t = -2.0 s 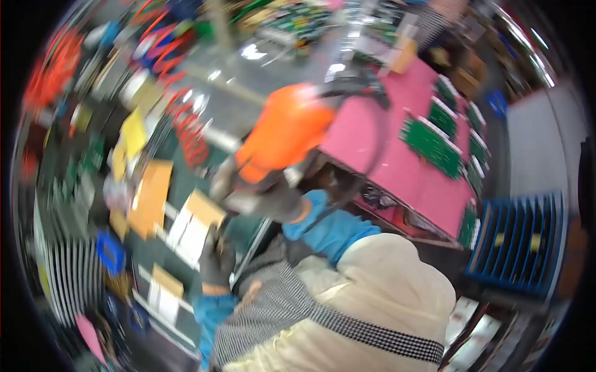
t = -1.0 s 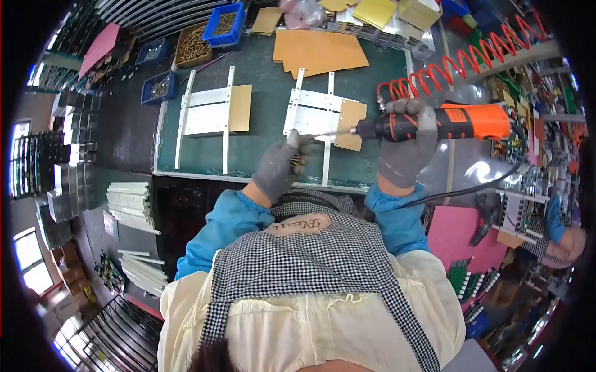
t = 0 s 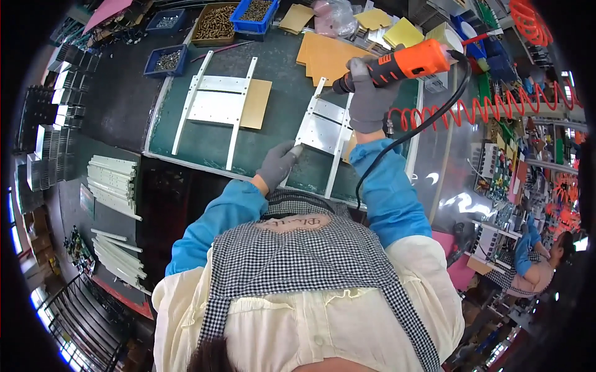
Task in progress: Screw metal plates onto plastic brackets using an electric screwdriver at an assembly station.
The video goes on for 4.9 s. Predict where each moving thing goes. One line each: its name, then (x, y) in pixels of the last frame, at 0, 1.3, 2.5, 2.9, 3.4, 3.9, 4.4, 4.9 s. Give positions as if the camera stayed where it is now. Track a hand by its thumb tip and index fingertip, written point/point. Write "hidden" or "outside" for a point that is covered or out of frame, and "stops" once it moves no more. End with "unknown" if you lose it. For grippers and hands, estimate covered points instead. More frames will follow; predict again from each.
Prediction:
orange and black electric screwdriver: (395, 67) (386, 103) (403, 98) (387, 88) (358, 67) (383, 100) (376, 105) (401, 88)
left hand: (300, 149)/(301, 148) (269, 143)/(280, 135) (297, 156)/(294, 155) (298, 158)/(298, 158) (292, 152)/(292, 150) (270, 136)/(282, 137) (272, 134)/(285, 142) (278, 140)/(283, 146)
right hand: (352, 62)/(372, 60) (355, 100)/(360, 78) (368, 85)/(387, 77) (350, 83)/(361, 78) (314, 84)/(331, 71) (353, 101)/(352, 77) (347, 104)/(343, 93) (368, 78)/(382, 70)

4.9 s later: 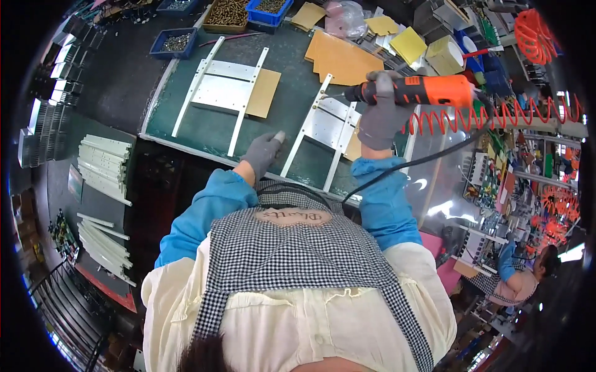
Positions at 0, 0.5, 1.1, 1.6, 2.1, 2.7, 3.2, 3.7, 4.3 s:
orange and black electric screwdriver: (412, 91) (369, 67) (401, 97) (382, 103) (377, 104) (398, 119) (386, 111) (400, 113) (410, 137)
left hand: (282, 132)/(286, 139) (298, 150)/(295, 156) (296, 134)/(303, 129) (301, 149)/(308, 142) (297, 155)/(299, 139) (286, 146)/(290, 134) (297, 156)/(295, 156) (278, 141)/(286, 131) (286, 131)/(298, 141)
right hand: (383, 78)/(395, 72) (325, 81)/(338, 72) (392, 97)/(377, 77) (363, 99)/(355, 95) (361, 97)/(354, 108) (378, 109)/(399, 93) (346, 110)/(378, 84) (354, 115)/(385, 73) (389, 130)/(408, 99)

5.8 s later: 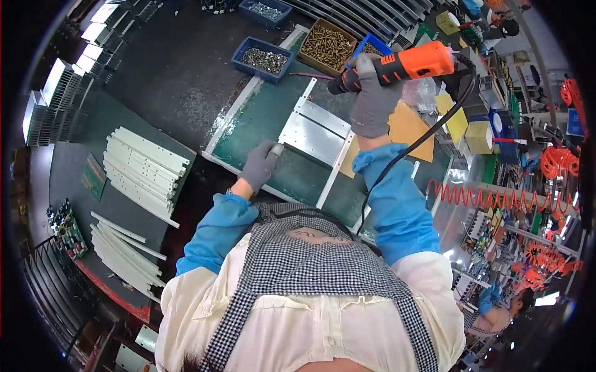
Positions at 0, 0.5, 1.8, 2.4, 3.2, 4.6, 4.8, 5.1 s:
orange and black electric screwdriver: (395, 68) (382, 62) (406, 122) (418, 151) (410, 147) (346, 63) (375, 72) (352, 92)
handful of brass screws: hidden hidden (270, 160) (277, 187) (284, 179) hidden hidden (261, 141)
left hand: (280, 147)/(281, 149) (279, 148)/(281, 145) (263, 152)/(274, 141) (272, 173)/(280, 165) (279, 157)/(289, 162) (271, 145)/(273, 144) (249, 131)/(257, 121) (253, 126)/(268, 125)
right hand: (361, 60)/(385, 49) (348, 55)/(366, 52) (384, 122)/(392, 83) (411, 154)/(408, 119) (398, 146)/(405, 120) (295, 81)/(325, 48) (336, 69)/(369, 36) (314, 97)/(344, 59)

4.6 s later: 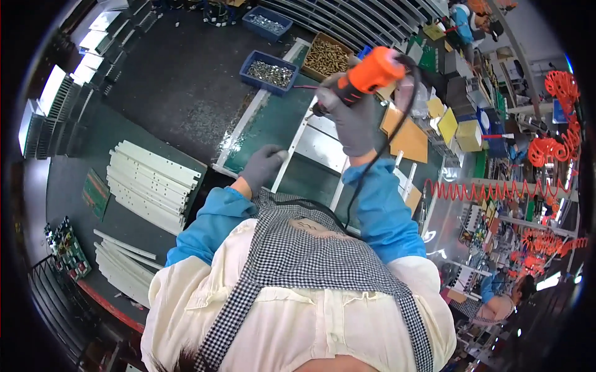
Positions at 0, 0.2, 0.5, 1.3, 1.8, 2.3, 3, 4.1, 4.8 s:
orange and black electric screwdriver: (363, 79) (393, 89) (374, 106) (396, 120) (388, 114) (386, 106) (372, 86) (388, 130) (388, 140)
left hand: (282, 155)/(282, 154) (262, 142)/(268, 132) (267, 137)/(281, 136) (279, 144)/(282, 149) (295, 163)/(293, 162) (295, 163)/(292, 165) (288, 155)/(288, 155) (278, 134)/(287, 142) (282, 137)/(291, 149)
right hand: (319, 95)/(342, 65) (365, 87)/(384, 57) (344, 111)/(364, 76) (371, 107)/(381, 100) (358, 103)/(370, 96) (356, 99)/(369, 88) (333, 93)/(356, 68) (371, 123)/(386, 108) (378, 127)/(390, 117)

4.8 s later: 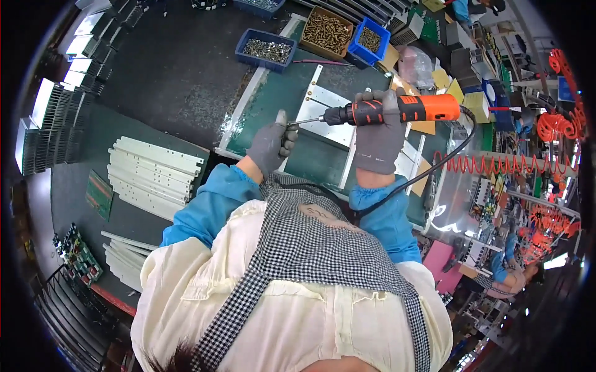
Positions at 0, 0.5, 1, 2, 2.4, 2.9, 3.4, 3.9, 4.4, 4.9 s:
orange and black electric screwdriver: (396, 110) (396, 110) (361, 85) (472, 238) (461, 251) (460, 246) (488, 256) (490, 180) (478, 166) (461, 160)
handful of brass screws: hidden hidden hidden hidden hidden hidden (355, 47) (374, 148) (368, 157) (360, 159)
left hand: (284, 115)/(294, 126) (300, 141)/(294, 125) (299, 141)/(295, 125) (333, 38)/(325, 19) (300, 28)/(294, 21) (307, 13)/(308, 17) (360, 36)/(368, 37) (379, 134)/(386, 134) (371, 139)/(376, 145) (364, 136)/(368, 150)
right hand: (385, 97)/(396, 87) (361, 103)/(387, 86) (311, 109)/(332, 69) (470, 230)/(470, 218) (465, 245)/(466, 238) (464, 243)/(463, 234) (491, 260)/(494, 237) (494, 181)/(497, 157) (477, 162)/(468, 150) (466, 152)/(465, 138)

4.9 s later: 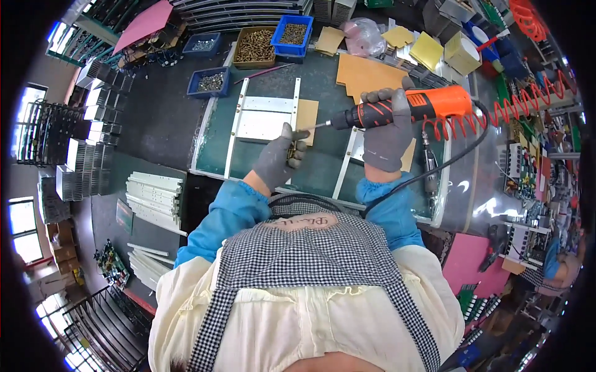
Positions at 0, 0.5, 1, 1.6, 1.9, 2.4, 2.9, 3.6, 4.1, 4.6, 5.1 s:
orange and black electric screwdriver: (406, 108) (386, 68) (368, 58) (330, 49) (321, 44) (334, 54) (329, 56) (335, 58) (339, 52) (331, 47) (312, 39)
left hand: (288, 125)/(303, 138) (299, 146)/(302, 157) (294, 152)/(299, 152) (293, 151)/(297, 159) (295, 152)/(300, 158) (295, 150)/(302, 154) stops
right hand: (398, 93)/(405, 79) (363, 57)/(382, 46) (346, 49)/(352, 45) (292, 69)/(297, 62) (283, 74)/(291, 53) (300, 62)/(309, 55) (293, 68)/(300, 61) (302, 67)/(311, 58) (309, 60)/(320, 44) (292, 58)/(316, 35) (282, 54)/(297, 43)

